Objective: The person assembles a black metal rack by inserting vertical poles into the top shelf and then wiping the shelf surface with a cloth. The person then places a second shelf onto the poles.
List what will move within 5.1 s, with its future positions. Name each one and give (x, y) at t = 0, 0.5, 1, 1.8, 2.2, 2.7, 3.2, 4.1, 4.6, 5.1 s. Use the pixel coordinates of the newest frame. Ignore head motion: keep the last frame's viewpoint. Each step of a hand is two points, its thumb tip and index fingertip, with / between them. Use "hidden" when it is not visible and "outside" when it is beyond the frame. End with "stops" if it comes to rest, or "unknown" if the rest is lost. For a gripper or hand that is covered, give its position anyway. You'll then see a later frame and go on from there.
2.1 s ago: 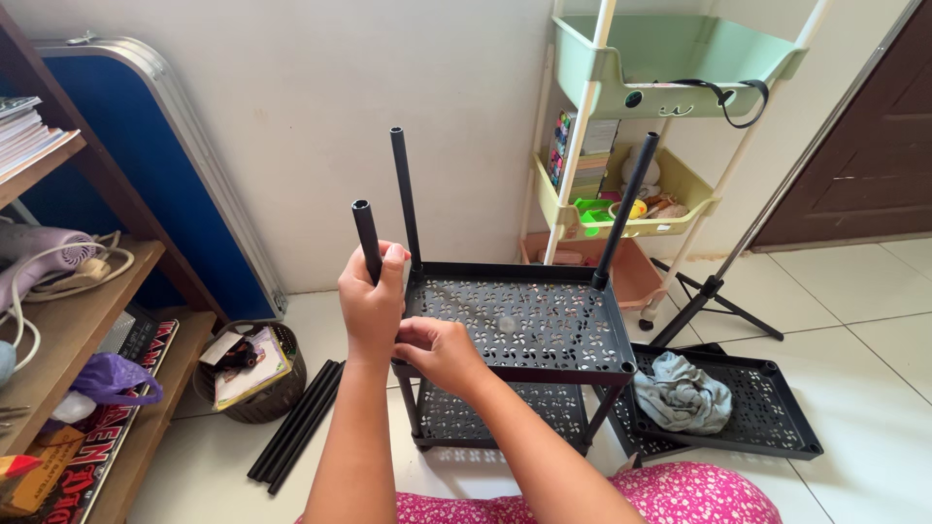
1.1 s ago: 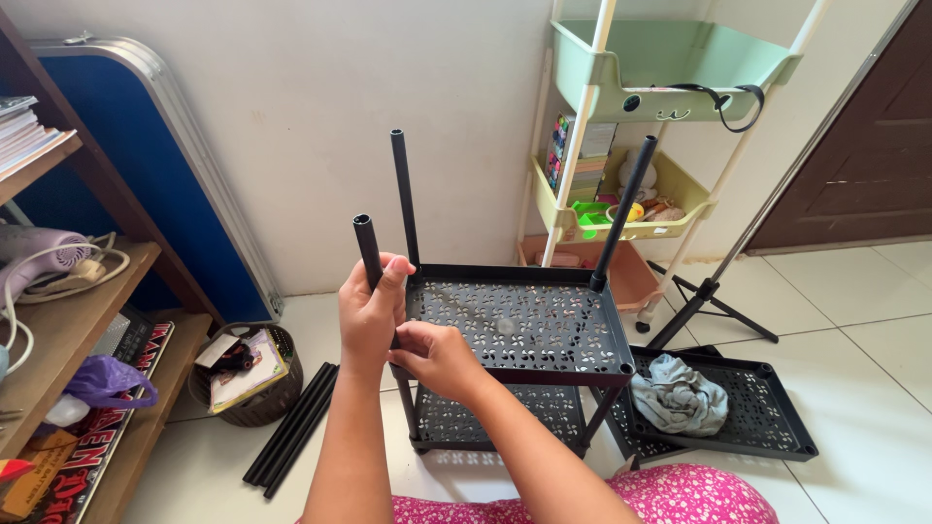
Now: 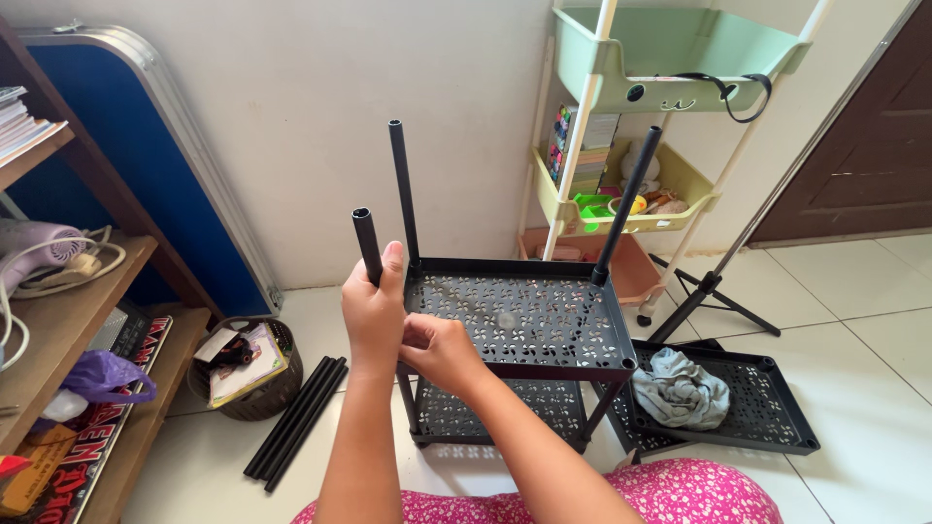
left hand: (393, 248)/(391, 287) (397, 250)/(393, 286) (392, 255)/(389, 277) (391, 267)/(388, 278) stops

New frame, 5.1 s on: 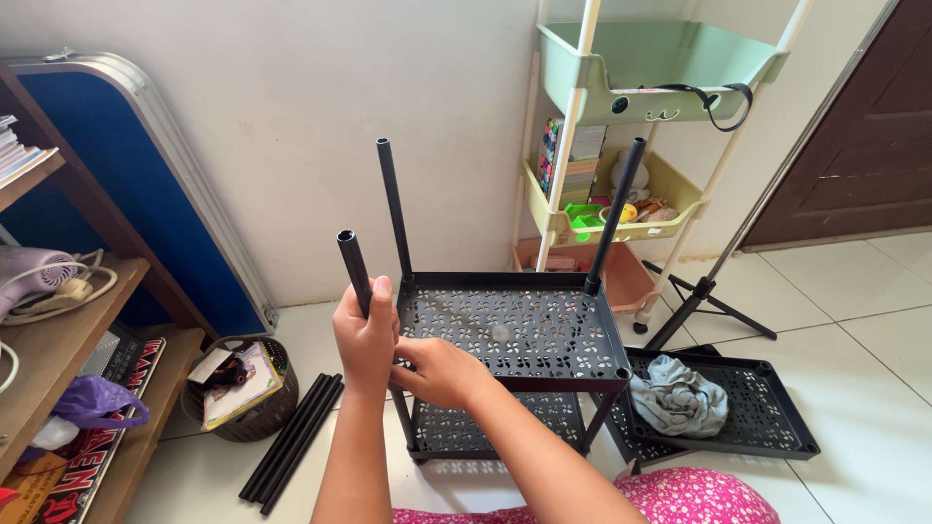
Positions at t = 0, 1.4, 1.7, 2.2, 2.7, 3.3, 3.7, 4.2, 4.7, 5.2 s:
left hand: (381, 281)/(385, 300) (371, 268)/(376, 285) (375, 269)/(378, 285) (378, 270)/(380, 288) (378, 262)/(375, 273) (377, 256)/(379, 278) (381, 295)/(382, 293) (291, 414)/(289, 408) (291, 456)/(281, 449) (292, 451)/(293, 452)
right hand: (384, 373)/(382, 358) (388, 377)/(383, 355) (388, 374)/(381, 354) (382, 378)/(373, 348) (383, 375)/(371, 343) (378, 376)/(379, 350) (380, 378)/(373, 350) (361, 377)/(361, 352) (355, 376)/(350, 359) (353, 380)/(355, 353)

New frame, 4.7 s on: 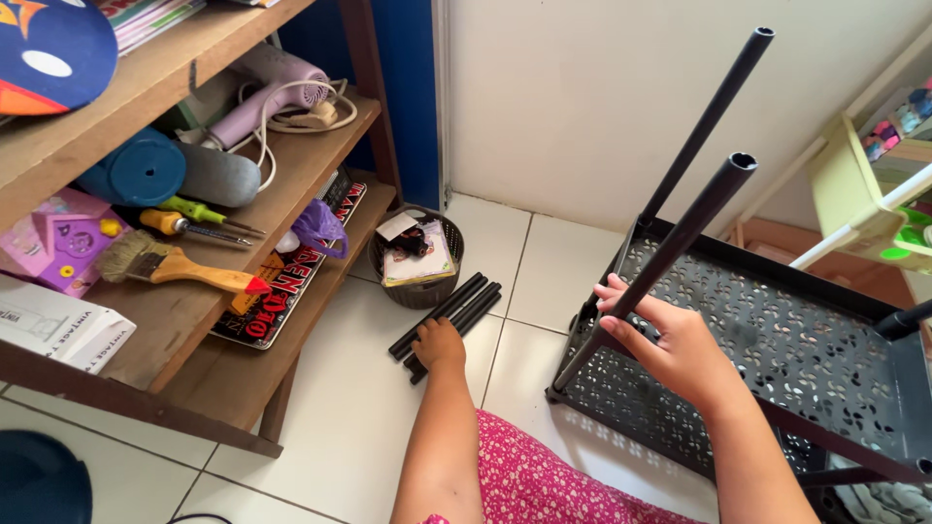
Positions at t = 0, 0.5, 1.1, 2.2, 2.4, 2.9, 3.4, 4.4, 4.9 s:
black metal pole: (454, 323) (457, 328) (490, 267) outside outside outside outside outside outside
left hand: (448, 336)/(441, 324) (449, 331)/(447, 331) (485, 313)/(469, 298) outside outside outside outside outside outside
right hand: (606, 325)/(600, 301) (608, 331)/(608, 298) (658, 355)/(671, 312) outside outside outside outside outside outside

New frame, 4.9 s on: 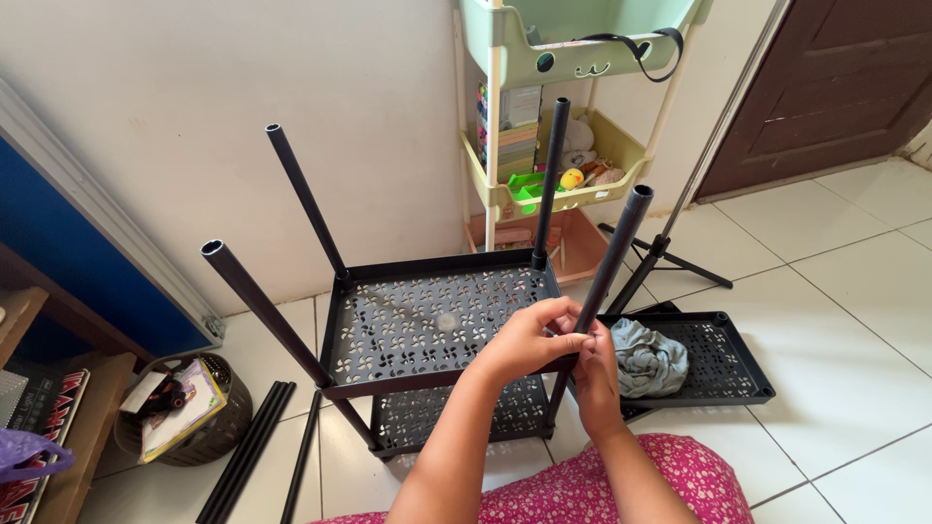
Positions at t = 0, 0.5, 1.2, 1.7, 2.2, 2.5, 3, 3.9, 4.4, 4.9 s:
left hand: (591, 344)/(587, 328) (590, 343)/(590, 328) (596, 348)/(581, 332) (591, 348)/(590, 330) (595, 348)/(589, 330) (587, 345)/(593, 328) (588, 328)/(595, 297) (585, 328)/(584, 308) (590, 335)/(595, 311) (590, 336)/(592, 322)
right hand: (592, 345)/(576, 311) (592, 344)/(578, 315) (596, 346)/(575, 313) (593, 344)/(576, 313) (594, 347)/(576, 313) (590, 340)/(575, 315) (576, 348)/(583, 319) (571, 348)/(573, 336) stops

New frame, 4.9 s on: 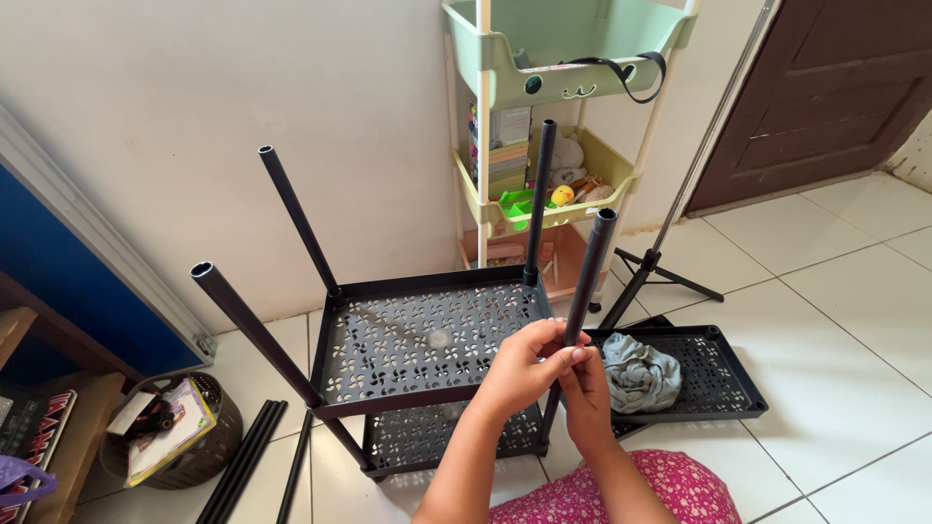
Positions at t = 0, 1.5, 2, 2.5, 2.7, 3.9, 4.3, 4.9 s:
right hand: (566, 364)/(561, 353) (582, 254)/(575, 272) (586, 255)/(583, 281) (582, 255)/(580, 282) (580, 255)/(580, 283) (581, 262)/(592, 290) (585, 268)/(585, 270) (579, 262)/(582, 264)

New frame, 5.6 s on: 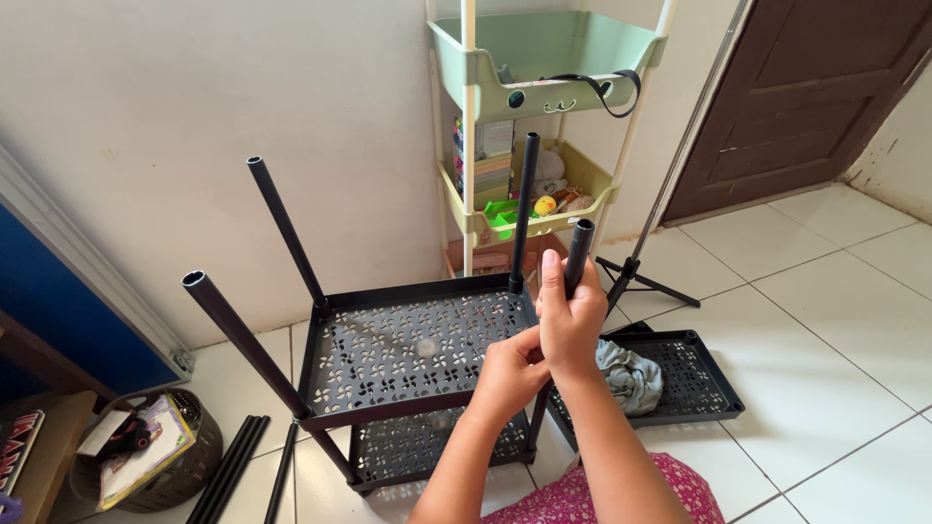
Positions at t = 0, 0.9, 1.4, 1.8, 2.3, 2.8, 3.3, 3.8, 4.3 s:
right hand: (550, 257)/(553, 281) (546, 263)/(556, 286) (545, 264)/(560, 290) (549, 270)/(566, 292) (550, 272)/(551, 296) (545, 273)/(551, 301) (539, 282)/(560, 310) (540, 285)/(560, 308) (551, 278)/(559, 297)

